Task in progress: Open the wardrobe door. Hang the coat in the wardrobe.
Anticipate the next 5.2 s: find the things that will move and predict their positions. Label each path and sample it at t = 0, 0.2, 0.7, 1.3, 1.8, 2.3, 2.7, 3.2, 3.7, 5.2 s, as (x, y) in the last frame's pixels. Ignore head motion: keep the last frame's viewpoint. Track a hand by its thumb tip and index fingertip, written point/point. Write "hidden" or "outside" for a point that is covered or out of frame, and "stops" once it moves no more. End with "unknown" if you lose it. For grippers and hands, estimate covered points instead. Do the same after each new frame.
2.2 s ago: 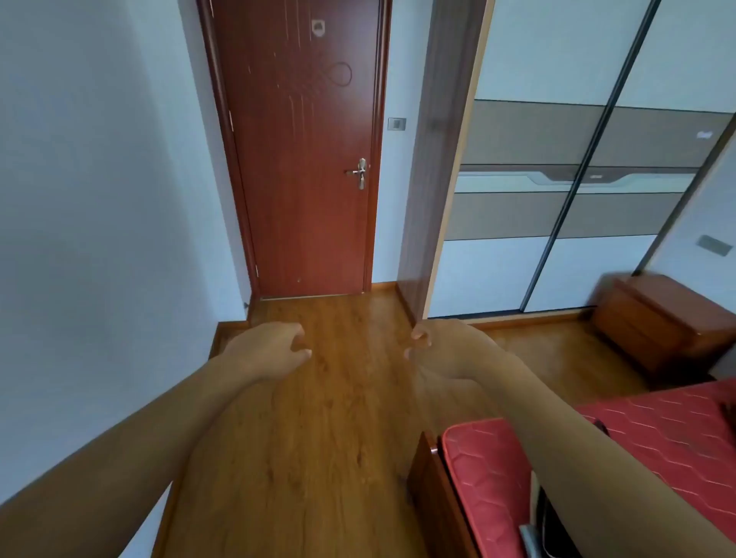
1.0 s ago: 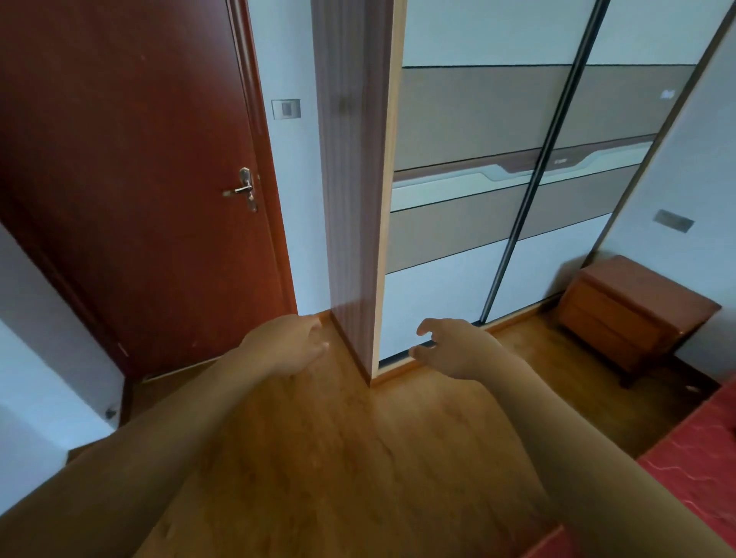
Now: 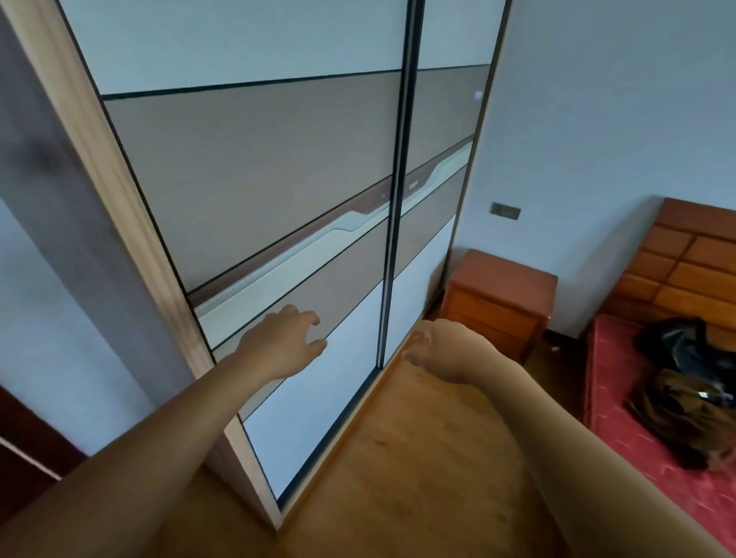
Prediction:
white and taupe sliding wardrobe door: (287, 178) (287, 178) (287, 178) (284, 162) (303, 160) (346, 148) (383, 137) (372, 139) (371, 140) hidden
left hand: (326, 337)/(317, 315) (313, 297)/(303, 280) (276, 226)/(243, 194) (210, 210)/(150, 160) (269, 195)/(228, 151) (332, 171)/(305, 134) (372, 164)/(350, 126) (403, 147)/(388, 109) (402, 144)/(387, 116) outside
right hand: (401, 350)/(409, 333) (382, 300)/(388, 281) (340, 207)/(331, 177) (280, 186)/(267, 109) (318, 164)/(316, 100) (380, 136)/(370, 101) (411, 122)/(404, 108) (431, 127)/(426, 122) (442, 133)/(439, 128) outside

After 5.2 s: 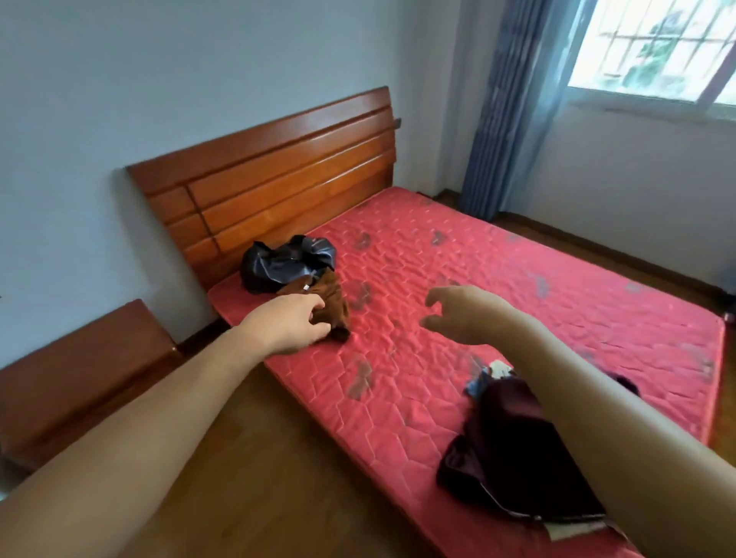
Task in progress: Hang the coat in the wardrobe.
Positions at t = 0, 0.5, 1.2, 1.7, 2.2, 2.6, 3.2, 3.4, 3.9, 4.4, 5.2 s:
maroon coat with dark lining: (529, 454) (529, 454) (529, 454) (537, 453) (539, 451) (534, 464) (531, 467) (531, 467) (520, 422) (515, 436) (492, 427)
left hand: (331, 326)/(324, 305) (495, 347)/(493, 330) (548, 392)/(555, 382) (530, 425)/(547, 419) (512, 450)/(516, 447) (514, 458)/(506, 446) (551, 428)/(533, 410) (556, 431)/(550, 424) (426, 366)/(427, 361) (464, 395)/(471, 387) (420, 412)/(425, 407)
right hand: (419, 320)/(426, 304) (591, 376)/(604, 376) (635, 446)/(637, 447) (585, 474)/(577, 468) (573, 468)/(570, 463) (579, 476)/(588, 476) (603, 482)/(636, 479) (595, 473)/(618, 472) (456, 358)/(461, 339) (533, 466)/(536, 464) (550, 494)/(545, 494)

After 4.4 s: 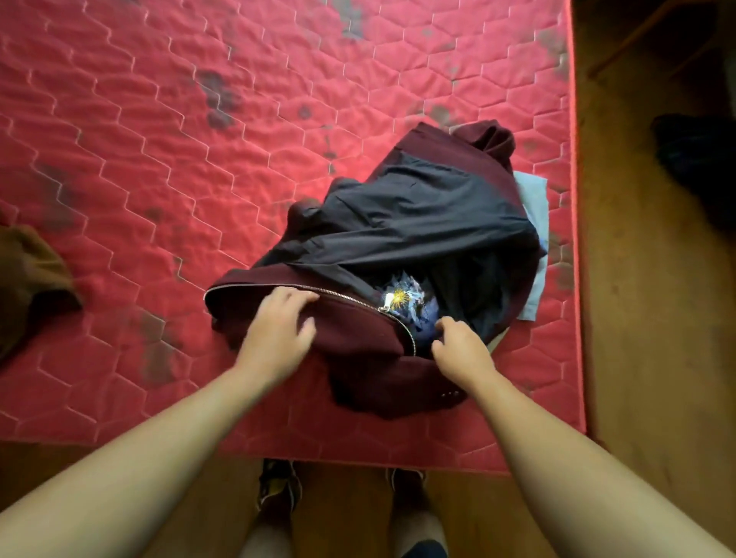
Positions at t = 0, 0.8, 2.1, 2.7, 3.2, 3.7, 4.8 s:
maroon coat with dark lining: (397, 276) (373, 274) (277, 135) hidden hidden (148, 60) (180, 197)
left hand: (308, 325)/(313, 301) (262, 369)/(267, 349) unknown
right hand: (441, 344)/(440, 331) (463, 347)/(457, 346) outside unknown

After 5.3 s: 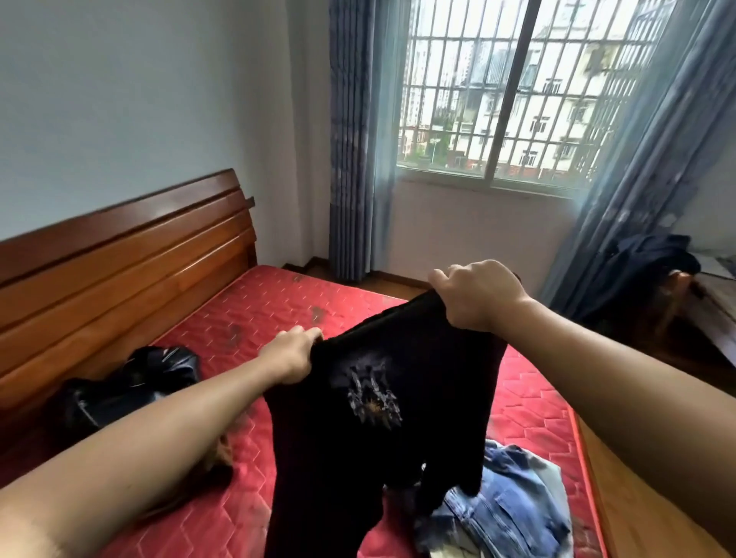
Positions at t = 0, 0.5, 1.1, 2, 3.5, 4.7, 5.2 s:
maroon coat with dark lining: (385, 420) (394, 409) (355, 388) (268, 416) hidden hidden hidden
left hand: (308, 355)/(320, 346) (267, 314)/(294, 296) (247, 295)/(267, 290) (83, 354)/(92, 294) unknown
right hand: (452, 294)/(449, 289) (479, 297)/(451, 299) (469, 287)/(440, 267) (322, 262)/(298, 242) unknown

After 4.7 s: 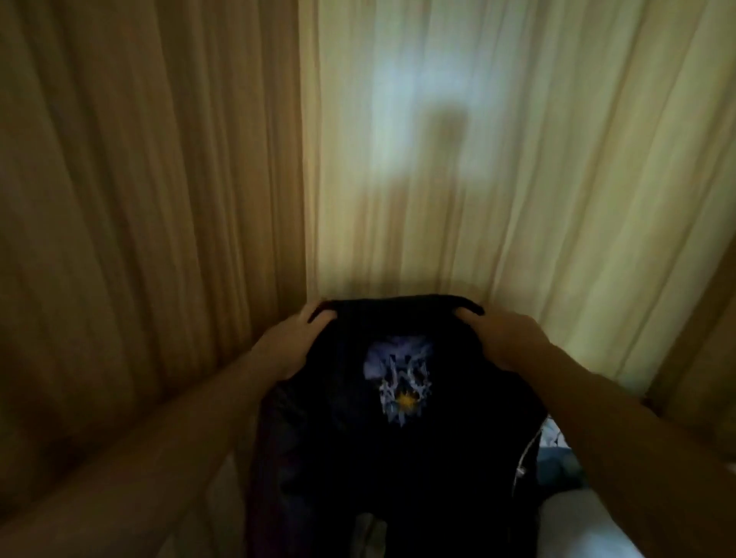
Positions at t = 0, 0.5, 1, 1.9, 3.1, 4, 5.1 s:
maroon coat with dark lining: (397, 437) (392, 428) (425, 330) hidden (406, 469) (414, 443) (410, 403)
blue wire hanger: outside outside outside outside (344, 342) (399, 361) (424, 319)
left hand: (301, 347)/(330, 314) (349, 337)/(363, 321) (436, 79)/(456, 65) outside (350, 281)/(350, 304) (416, 311)/(422, 326) (346, 291)/(346, 303)
right hand: (475, 338)/(451, 305) (476, 324)/(468, 297) outside/(659, 10) unknown

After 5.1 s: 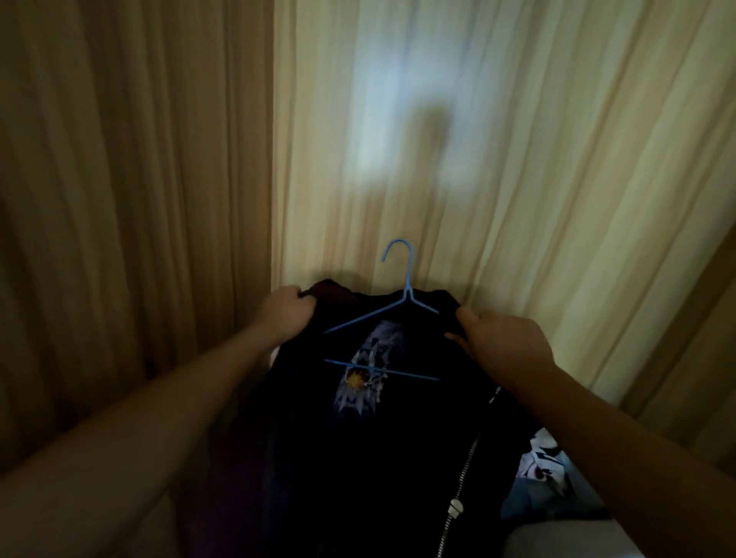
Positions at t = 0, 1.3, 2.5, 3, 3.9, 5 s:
maroon coat with dark lining: (368, 437) (522, 237) outside outside (621, 22) (576, 16)
blue wire hanger: (393, 334) outside outside outside outside outside
left hand: (312, 299)/(311, 311) (506, 21)/(461, 16) outside outside outside outside
right hand: (443, 332)/(460, 314) outside unknown

